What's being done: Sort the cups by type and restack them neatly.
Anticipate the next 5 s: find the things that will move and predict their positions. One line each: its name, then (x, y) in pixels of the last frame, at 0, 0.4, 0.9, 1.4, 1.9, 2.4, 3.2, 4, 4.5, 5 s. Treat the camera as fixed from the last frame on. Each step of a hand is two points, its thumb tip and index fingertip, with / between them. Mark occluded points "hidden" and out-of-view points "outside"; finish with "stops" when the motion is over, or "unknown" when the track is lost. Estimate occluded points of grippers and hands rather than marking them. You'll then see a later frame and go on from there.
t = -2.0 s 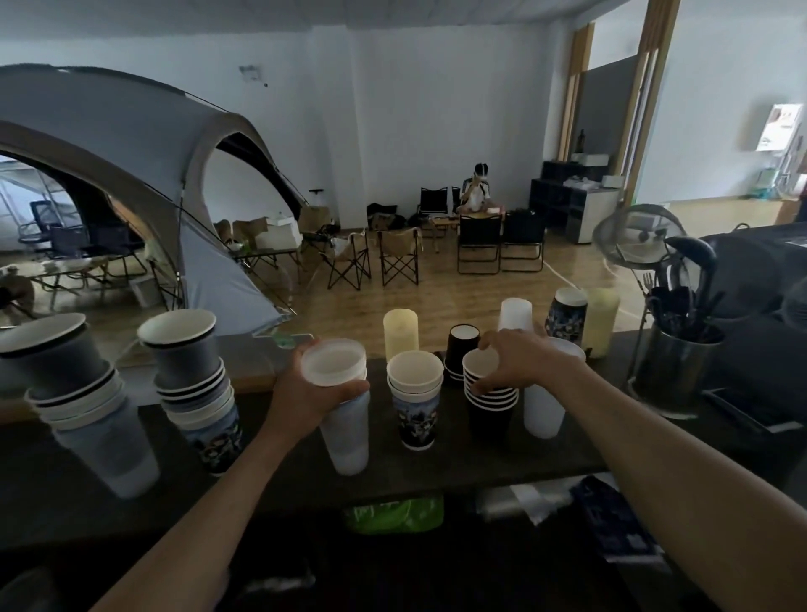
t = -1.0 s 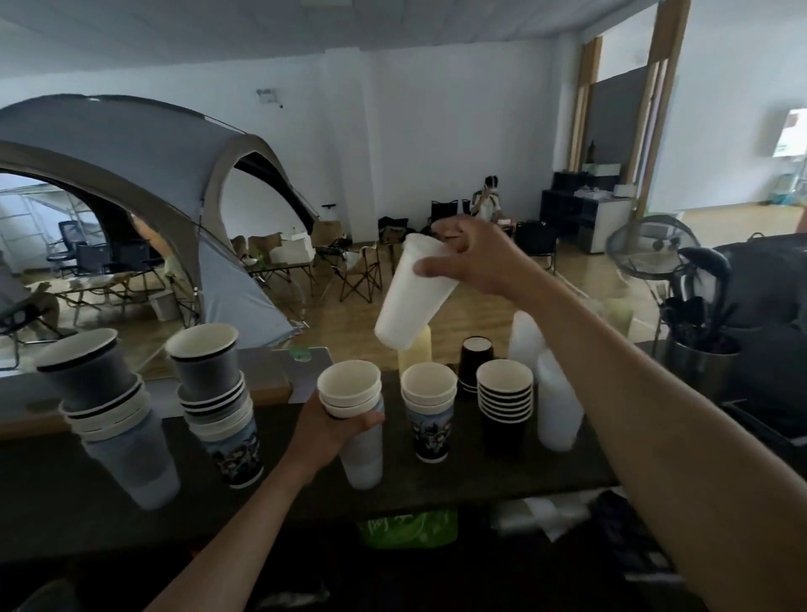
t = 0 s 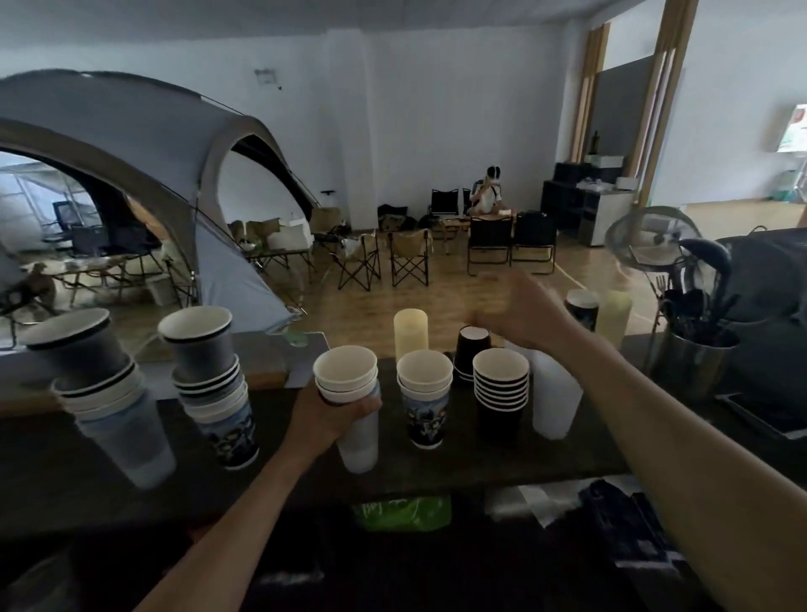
nested printed paper cups: (347, 376) (334, 382) (357, 366) (347, 380) (348, 369) (415, 328) (424, 357) stops
translucent plastic cup: (357, 439) (357, 439) (362, 445) (363, 445) (364, 442) (362, 427) (377, 370) (580, 304) (573, 345) hidden
left hand: (373, 407)/(352, 367) (375, 411)/(348, 371) (380, 409)/(360, 384) (380, 400)/(347, 361) (382, 403)/(358, 372) (381, 403)/(353, 368) (408, 377)/(380, 325) (591, 317)/(551, 263) (572, 371)/(533, 314) (439, 325)/(423, 288)
right hand: (458, 321)/(480, 273) (328, 405)/(331, 345) (347, 363)/(351, 313) (342, 401)/(343, 344) (343, 377)/(334, 324) (397, 316)/(402, 264) (354, 323)/(360, 293) (565, 294)/(592, 265) (553, 320)/(578, 294) (423, 277)/(429, 256)

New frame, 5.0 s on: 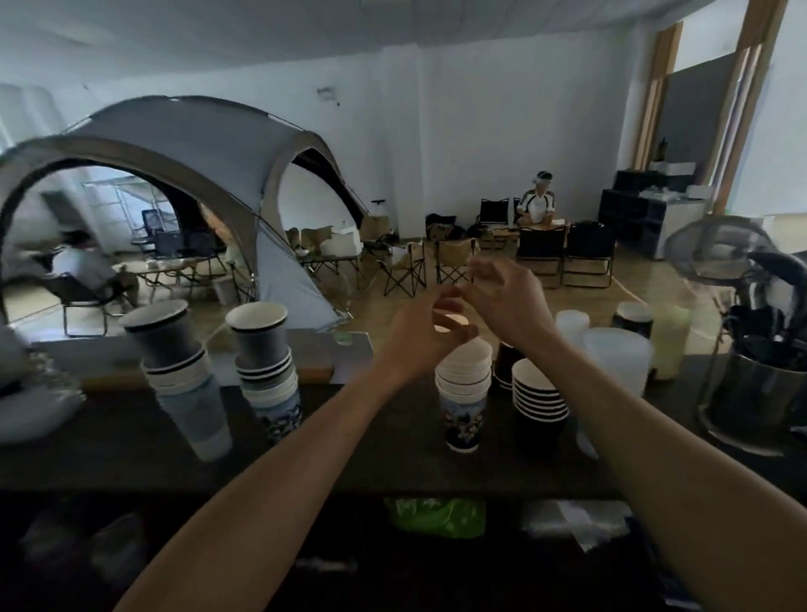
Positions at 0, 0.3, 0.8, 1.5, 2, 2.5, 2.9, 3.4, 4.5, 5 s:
black paper cup: (258, 332) (258, 332) (263, 333) (356, 328) (374, 327) (518, 325) (531, 370) hidden (536, 372) hidden
translucent plastic cup: (262, 352) (263, 353) (264, 354) (363, 351) (382, 349) (386, 338) (382, 338) (381, 342) (610, 343) hidden
nested black paper cups: (266, 371) (263, 373) (257, 377) (358, 372) (383, 370) stops
nested printed paper cups: (277, 410) (277, 410) (268, 425) (369, 422) (384, 424) stops
left hand: (475, 328)/(460, 292) (303, 335)/(284, 316) (272, 397)/(208, 344) (377, 391)/(350, 348) (394, 357)/(367, 317) (398, 350)/(366, 317) (397, 350)/(366, 321) (403, 363)/(369, 324) (414, 379)/(383, 332) (411, 385)/(363, 331)
right hand: (460, 281)/(468, 261) (300, 290)/(324, 270) (222, 329)/(268, 299) (330, 339)/(354, 296) (346, 324)/(371, 283) (488, 310)/(515, 281) (508, 366)/(526, 335) (386, 315)/(403, 274) (586, 333)/(620, 298) (397, 341)/(413, 302)

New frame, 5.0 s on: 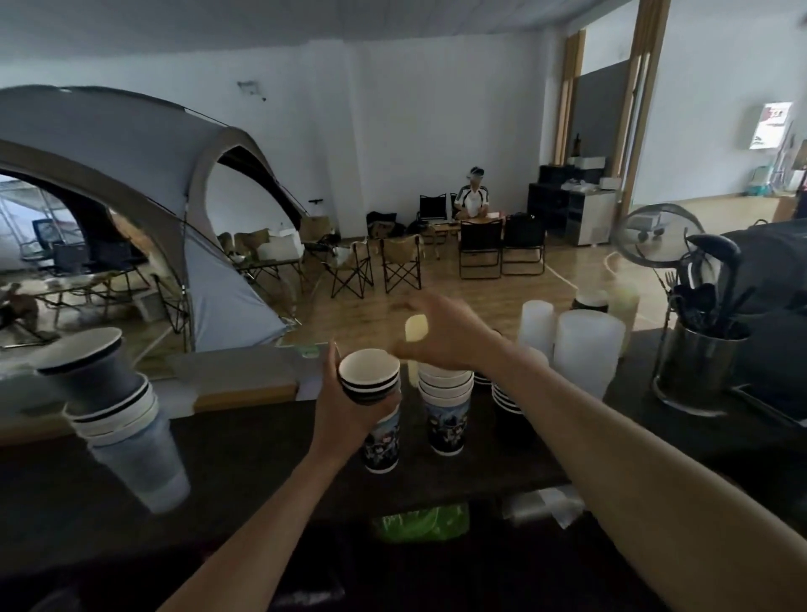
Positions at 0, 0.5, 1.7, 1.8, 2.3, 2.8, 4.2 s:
nested black paper cups: (369, 377) (361, 337) (514, 354) stops
translucent plastic cup: hidden (368, 389) (365, 384) (356, 388) (383, 317) (605, 275) hidden
nested printed paper cups: (381, 439) (381, 439) (381, 439) (381, 439) (373, 439) (382, 432) (365, 315)
left hand: (401, 395)/(341, 342) (397, 394)/(355, 353) (402, 411)/(348, 358) (394, 411)/(341, 360) (394, 418)/(356, 373) (406, 411)/(366, 367) (385, 316)/(335, 260)
right hand: (387, 350)/(395, 306) (345, 338)/(355, 291) (357, 400)/(353, 354) (354, 411)/(346, 367) (379, 300)/(392, 254) (585, 238)/(618, 211) (361, 307)/(383, 248)

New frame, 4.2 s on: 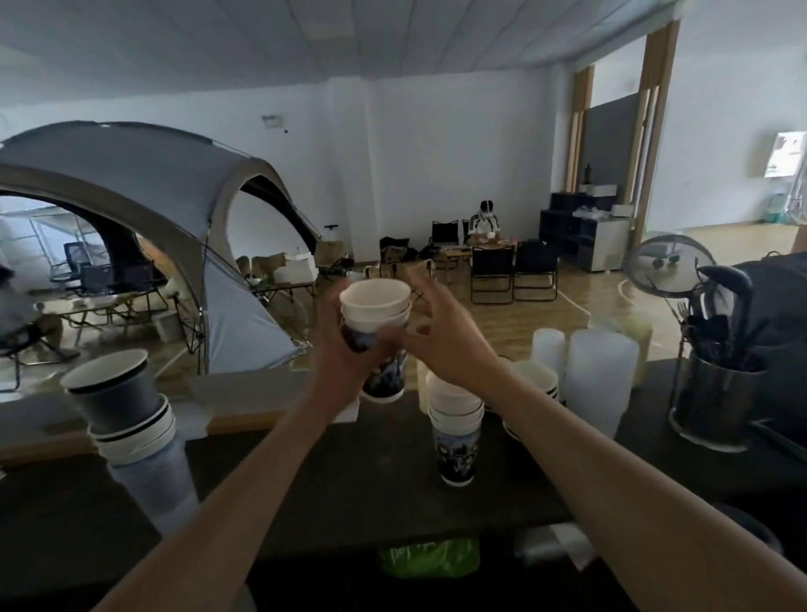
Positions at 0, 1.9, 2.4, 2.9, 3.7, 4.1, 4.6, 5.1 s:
nested printed paper cups: (380, 341) (461, 362) stops
black paper cup: (112, 386) (112, 386) (205, 361) (360, 351) (371, 323) (531, 336) (526, 376) (530, 374)
translucent plastic cup: (122, 413) (122, 413) (212, 386) (364, 375) (368, 363) (365, 356) (361, 360) (355, 356)
black paper cup: (131, 432) (131, 432) (212, 405) (362, 397) (375, 393) stops
nested printed paper cups: (140, 452) (140, 452) (220, 424) (367, 416) (376, 413) stops
translucent plastic cup: (161, 493) (161, 493) (232, 463) (372, 459) (380, 460) stops
left hand: (399, 342)/(353, 288) (3, 449)/(49, 440) (186, 390)/(228, 411) (365, 398)/(370, 405) (394, 366)/(355, 330) (389, 365)/(345, 328) (388, 381)/(349, 333) (393, 406)/(364, 359)
right hand: (376, 333)/(398, 276) (170, 394)/(186, 393) (233, 385)/(240, 404) (383, 381)/(377, 385) (349, 316)/(381, 274) (505, 324)/(530, 282) (516, 389)/(519, 339) (340, 376)/(353, 326)

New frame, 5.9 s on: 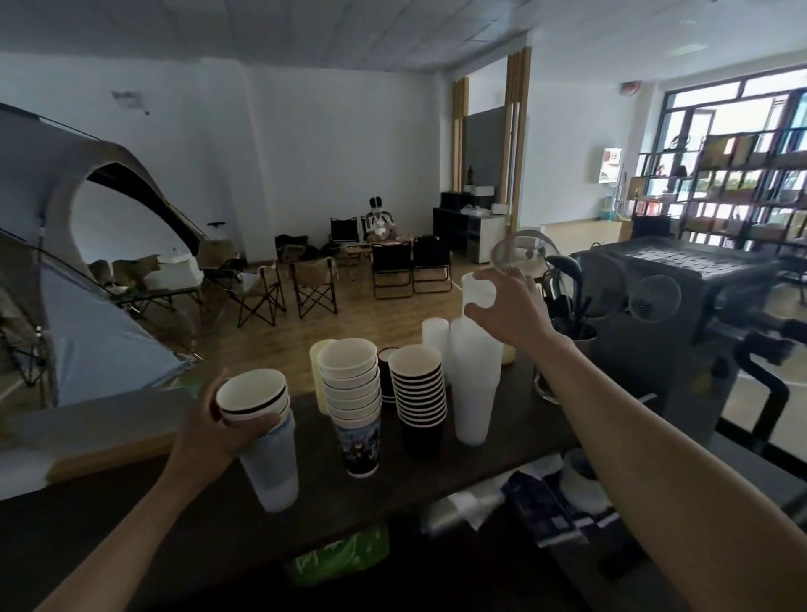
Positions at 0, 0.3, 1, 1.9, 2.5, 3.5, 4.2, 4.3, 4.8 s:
black paper cup: (252, 395) (252, 395) (232, 370) (407, 360) (409, 359) hidden hidden hidden hidden
black paper cup: hidden hidden hidden (256, 401) (246, 408) (411, 345) (414, 354) stops
nested printed paper cups: (261, 424) (261, 424) (261, 424) (261, 424) (261, 424) (261, 424) (260, 424) (262, 424) (255, 394)
translucent plastic cup: (271, 469) (271, 469) (271, 469) (271, 469) (271, 469) (271, 469) (267, 487) stops
left hand: (277, 427)/(257, 370) (276, 425)/(255, 387) (278, 426)/(245, 392) (281, 433)/(257, 396) (281, 429)/(246, 393) (290, 445)/(264, 406) (287, 449)/(260, 404) (287, 450)/(258, 405) (295, 449)/(275, 413)
right hand: (465, 305)/(477, 271) (424, 306)/(455, 284) (212, 363)/(232, 328) (405, 390)/(397, 340) (230, 435)/(218, 383) (388, 358)/(389, 320) (241, 445)/(230, 392) (237, 440)/(234, 392) (199, 364)/(242, 327)

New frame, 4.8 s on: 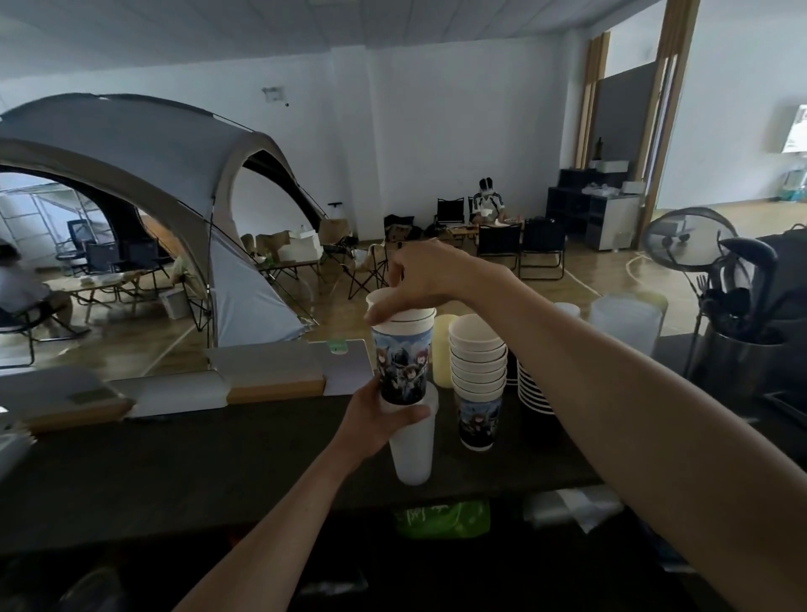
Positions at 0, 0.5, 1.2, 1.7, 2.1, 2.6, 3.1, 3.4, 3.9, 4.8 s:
nested printed paper cups: (402, 353) (406, 353) (478, 309) (476, 319) (476, 319) (476, 319) (476, 319) (476, 319) (476, 319) hidden
translucent plastic cup: (411, 442) (410, 445) (411, 433) (398, 391) (481, 229) (683, 238) (644, 302) (640, 302) hidden hidden
stack of translucent plastic cups: (623, 328) (623, 328) (623, 328) (623, 328) (623, 328) (623, 328) (623, 328) (707, 350) (678, 346) (795, 178)
left hand: (429, 410)/(410, 374) (423, 420)/(412, 385) (430, 426)/(399, 368) (411, 368)/(384, 330) (487, 146)/(470, 179) (705, 197)/(651, 176) (668, 298)/(607, 259) (667, 308)/(601, 278) (669, 295)/(639, 282) (631, 270)/(584, 209)
right hand: (363, 319)/(392, 291) (387, 328)/(383, 285) (452, 308)/(463, 264) (427, 297)/(435, 258) (501, 220)/(496, 201) (673, 247)/(686, 211) (639, 317)/(640, 294) (631, 339)/(645, 297) (603, 427)/(614, 391) (723, 197)/(758, 180)

